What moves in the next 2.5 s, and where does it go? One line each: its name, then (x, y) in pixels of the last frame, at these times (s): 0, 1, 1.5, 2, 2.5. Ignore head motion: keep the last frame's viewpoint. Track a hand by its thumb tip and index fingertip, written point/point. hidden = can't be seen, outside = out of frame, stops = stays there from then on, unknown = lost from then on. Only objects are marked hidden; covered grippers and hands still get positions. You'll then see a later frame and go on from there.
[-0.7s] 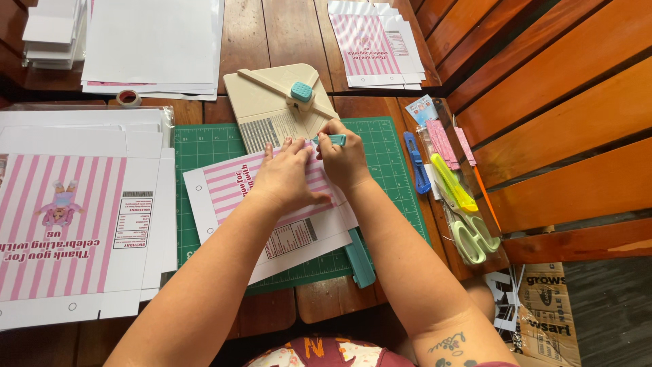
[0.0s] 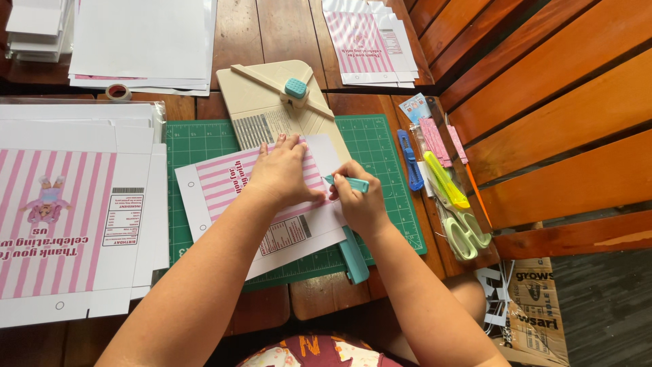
pink striped printed box template: (262, 205) (264, 204) (264, 205) (280, 218) (289, 222)
teal scoring tool: (348, 183) (362, 228) (369, 245) (407, 217) (376, 223)
left hand: (325, 199)/(305, 147) (324, 199)/(304, 146) (325, 199)/(304, 146) (306, 175)/(266, 141) (328, 197)/(313, 162)
right hand: (337, 177)/(330, 179) (353, 219)/(345, 219) (359, 234)/(351, 236) (392, 212)/(386, 231) (356, 231)/(359, 227)

